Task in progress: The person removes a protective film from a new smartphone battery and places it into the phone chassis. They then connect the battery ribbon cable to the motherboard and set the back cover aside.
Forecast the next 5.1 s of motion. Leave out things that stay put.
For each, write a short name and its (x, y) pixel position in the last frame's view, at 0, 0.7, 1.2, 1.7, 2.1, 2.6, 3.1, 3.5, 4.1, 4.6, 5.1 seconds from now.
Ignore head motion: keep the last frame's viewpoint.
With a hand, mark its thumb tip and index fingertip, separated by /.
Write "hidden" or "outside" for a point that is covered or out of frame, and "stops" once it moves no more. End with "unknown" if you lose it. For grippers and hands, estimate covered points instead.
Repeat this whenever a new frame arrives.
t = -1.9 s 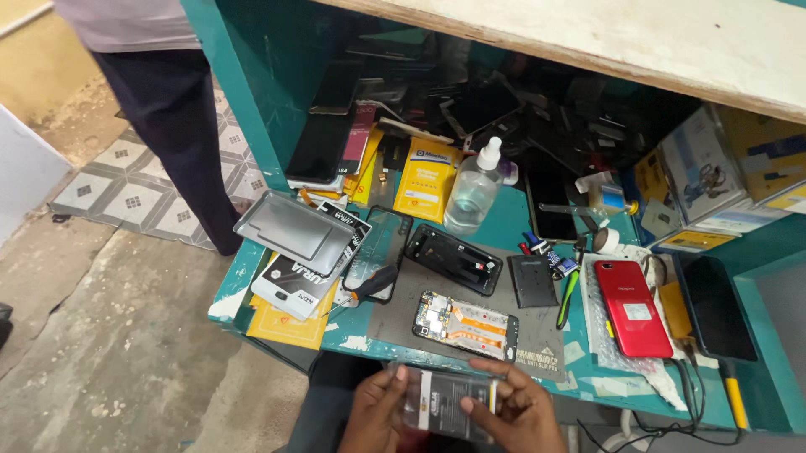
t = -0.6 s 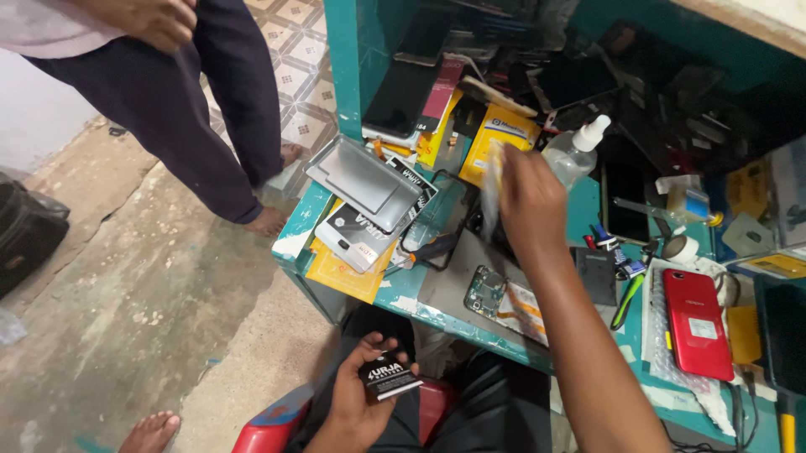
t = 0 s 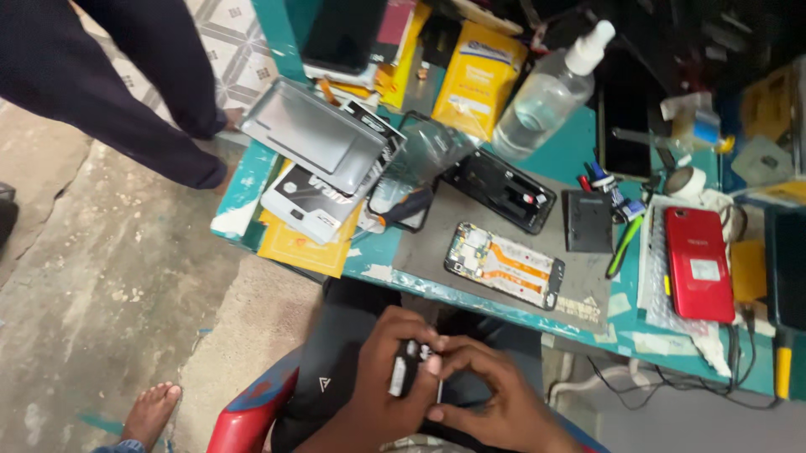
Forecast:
black and white URJA battery: (413, 369) (523, 365) (507, 386) (503, 385) (529, 280) (519, 275) (519, 277) (532, 278) (524, 301) (523, 304) (511, 323)
left hand: (431, 360)/(426, 338) (499, 350)/(495, 305) (484, 347)/(486, 349) (476, 338)/(483, 327) (484, 298)/(476, 267) (479, 286)/(473, 270) (476, 284)/(464, 275) (475, 288)/(467, 272) (492, 297)/(491, 285) (489, 305)/(488, 294) (481, 322)/(485, 312)
right hand: (433, 416)/(442, 376) (566, 360)/(501, 356) (548, 393)/(478, 372) (535, 390)/(492, 356) (518, 304)/(524, 272) (509, 302)/(510, 269) (507, 301)/(512, 270) (514, 299)/(527, 272) (507, 321)/(517, 297) (507, 328)/(518, 301) (486, 346)/(512, 313)

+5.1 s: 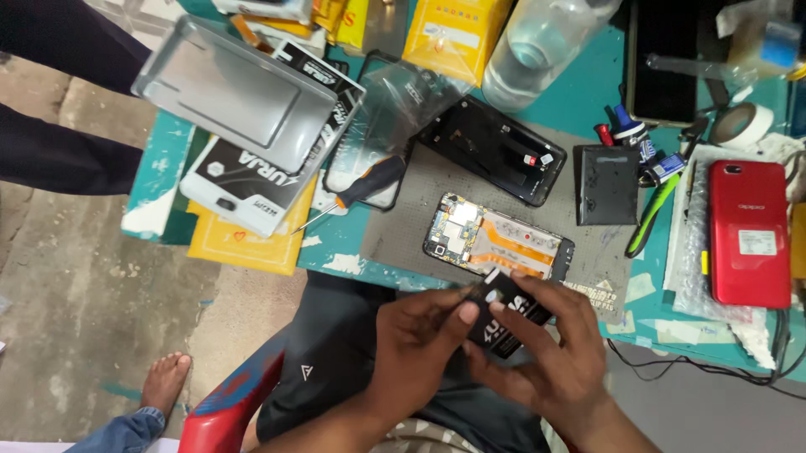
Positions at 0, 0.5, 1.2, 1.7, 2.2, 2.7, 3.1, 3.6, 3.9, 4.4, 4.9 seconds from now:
black and white URJA battery: (504, 315) (469, 393) (473, 391) (474, 391) (450, 349) (446, 351) (453, 375) (463, 386) (463, 393) stops
dark grey ASUS battery: (606, 185) (606, 185) (606, 185) (606, 185) (643, 168) (555, 323) (564, 347) (579, 349) (579, 360) (590, 362) (586, 363)
left hand: (468, 311)/(475, 296) (470, 387)/(470, 363) (473, 383)/(474, 361) (451, 339)/(470, 334) (459, 358)/(459, 313) (470, 390)/(440, 278) (478, 445)/(394, 267) outside/(420, 278) outside/(418, 275) outside/(429, 284) outside/(423, 281)
right hand: (472, 342)/(502, 309) (485, 379)/(491, 360) (489, 380)/(491, 368) (603, 267)/(615, 259) (632, 182)/(654, 166) (556, 367)/(611, 263) (541, 395)/(635, 286) (547, 390)/(660, 297) (532, 428)/(663, 305) (539, 420)/(676, 310) (537, 425)/(675, 309)

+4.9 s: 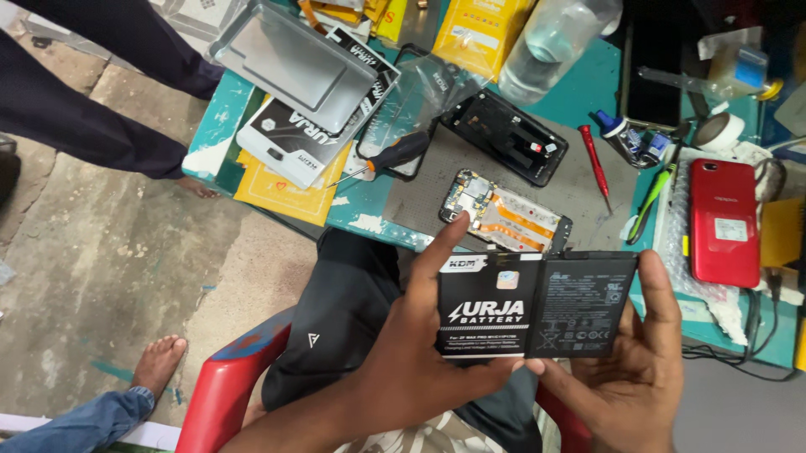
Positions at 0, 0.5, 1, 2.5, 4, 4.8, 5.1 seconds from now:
black and white URJA battery: (486, 306) (485, 307) (487, 306) (496, 307) stops
dark grey ASUS battery: (581, 305) (585, 309) (587, 309) (601, 315) (603, 310) (597, 307) (597, 307)
left hand: (514, 365)/(452, 215) (514, 367)/(453, 218) (516, 365)/(456, 217) (527, 368)/(471, 216) (524, 374)/(475, 201) (519, 369)/(467, 199) (519, 369)/(462, 198)
right hand: (539, 360)/(651, 254) (538, 362)/(656, 260) (540, 361)/(660, 263) (547, 365)/(676, 270) (548, 363)/(674, 261) (544, 360)/(668, 258) (544, 358)/(667, 255)

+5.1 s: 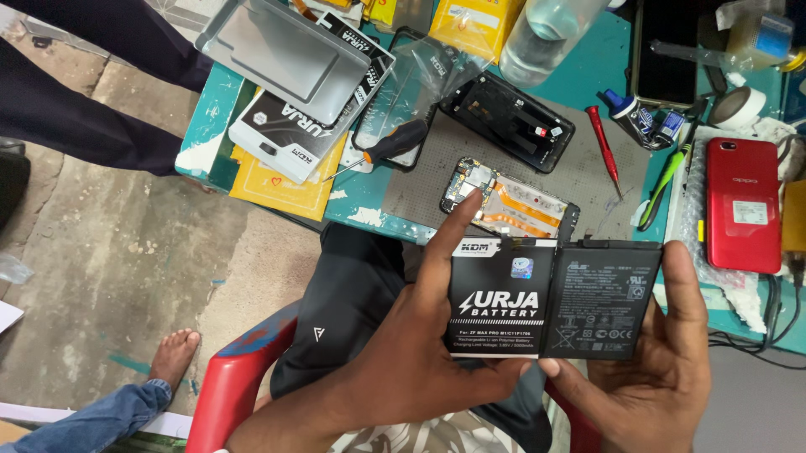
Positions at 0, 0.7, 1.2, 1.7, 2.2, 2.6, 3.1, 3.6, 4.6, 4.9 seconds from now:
left hand: (521, 366)/(460, 189) (524, 373)/(461, 191) (527, 382)/(475, 204) (534, 376)/(473, 206) (533, 372)/(477, 208) (532, 368)/(481, 211) (526, 370)/(455, 202) (525, 364)/(451, 198) (525, 356)/(459, 200) (523, 353)/(457, 200)
right hand: (549, 352)/(679, 243) (549, 360)/(679, 247) (554, 369)/(682, 254) (557, 363)/(689, 261) (551, 356)/(693, 261) (551, 355)/(691, 259) (547, 352)/(689, 258) (545, 354)/(685, 256) (542, 351)/(670, 258) (538, 353)/(663, 255)

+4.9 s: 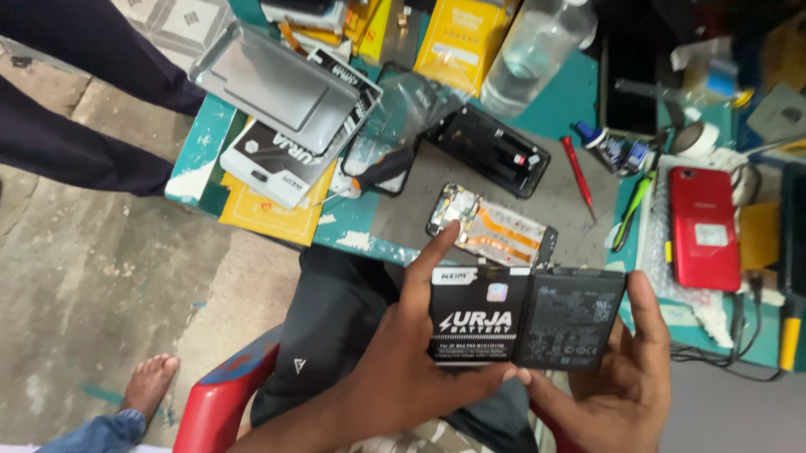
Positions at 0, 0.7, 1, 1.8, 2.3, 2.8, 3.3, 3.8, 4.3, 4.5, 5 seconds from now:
black and white URJA battery: (477, 315) (470, 312) (470, 313) (470, 316) (468, 314) (465, 314) (338, 295) (370, 299) (401, 295) (411, 296) (450, 295)
dark grey ASUS battery: (572, 320) (561, 313) (561, 313) (564, 316) (560, 314) (558, 312) (549, 281) (507, 242) (508, 245) (509, 246) (599, 224)
left hand: (506, 372)/(441, 224) (505, 368)/(440, 223) (502, 367)/(439, 224) (501, 368)/(442, 224) (502, 366)/(438, 224) (499, 368)/(436, 227) (368, 312)/(302, 244) (396, 319)/(342, 247) (415, 311)/(378, 245) (421, 316)/(387, 246) (449, 325)/(425, 252)
right hand: (521, 370)/(635, 274) (522, 362)/(624, 264) (522, 361)/(627, 265) (523, 362)/(631, 266) (522, 361)/(628, 264) (518, 365)/(619, 265) (527, 323)/(560, 258) (499, 281)/(504, 243) (497, 281)/(503, 246) (497, 281)/(503, 246) (575, 239)/(601, 224)

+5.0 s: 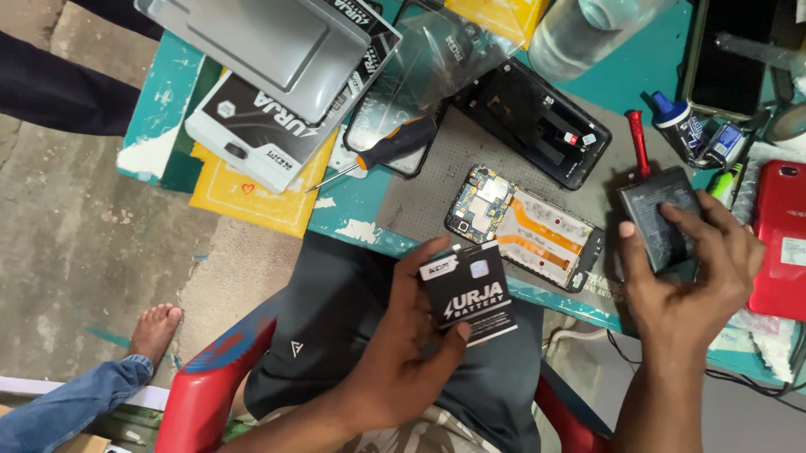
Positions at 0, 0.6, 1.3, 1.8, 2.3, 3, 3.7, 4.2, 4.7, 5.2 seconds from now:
black and white URJA battery: (469, 297) (512, 334) (506, 371) (489, 375) (486, 377) (524, 400) (514, 388) (477, 354) (484, 357) (491, 348)
left hand: (465, 333)/(442, 242) (491, 362)/(499, 300) (494, 385)/(516, 347) (500, 359)/(508, 334) (507, 383)/(509, 349) (518, 418)/(531, 389) (503, 406)/(516, 373) (460, 337)/(447, 291) (454, 354)/(471, 322) (457, 357)/(472, 303)
right hand: (627, 231)/(665, 215) (574, 319)/(605, 284) (530, 355)/(558, 324) (511, 363)/(531, 347) (503, 372)/(522, 354) (513, 394)/(548, 405) (515, 383)/(537, 390) (481, 362)/(485, 324) (478, 361)/(484, 323) (485, 351)/(487, 306)

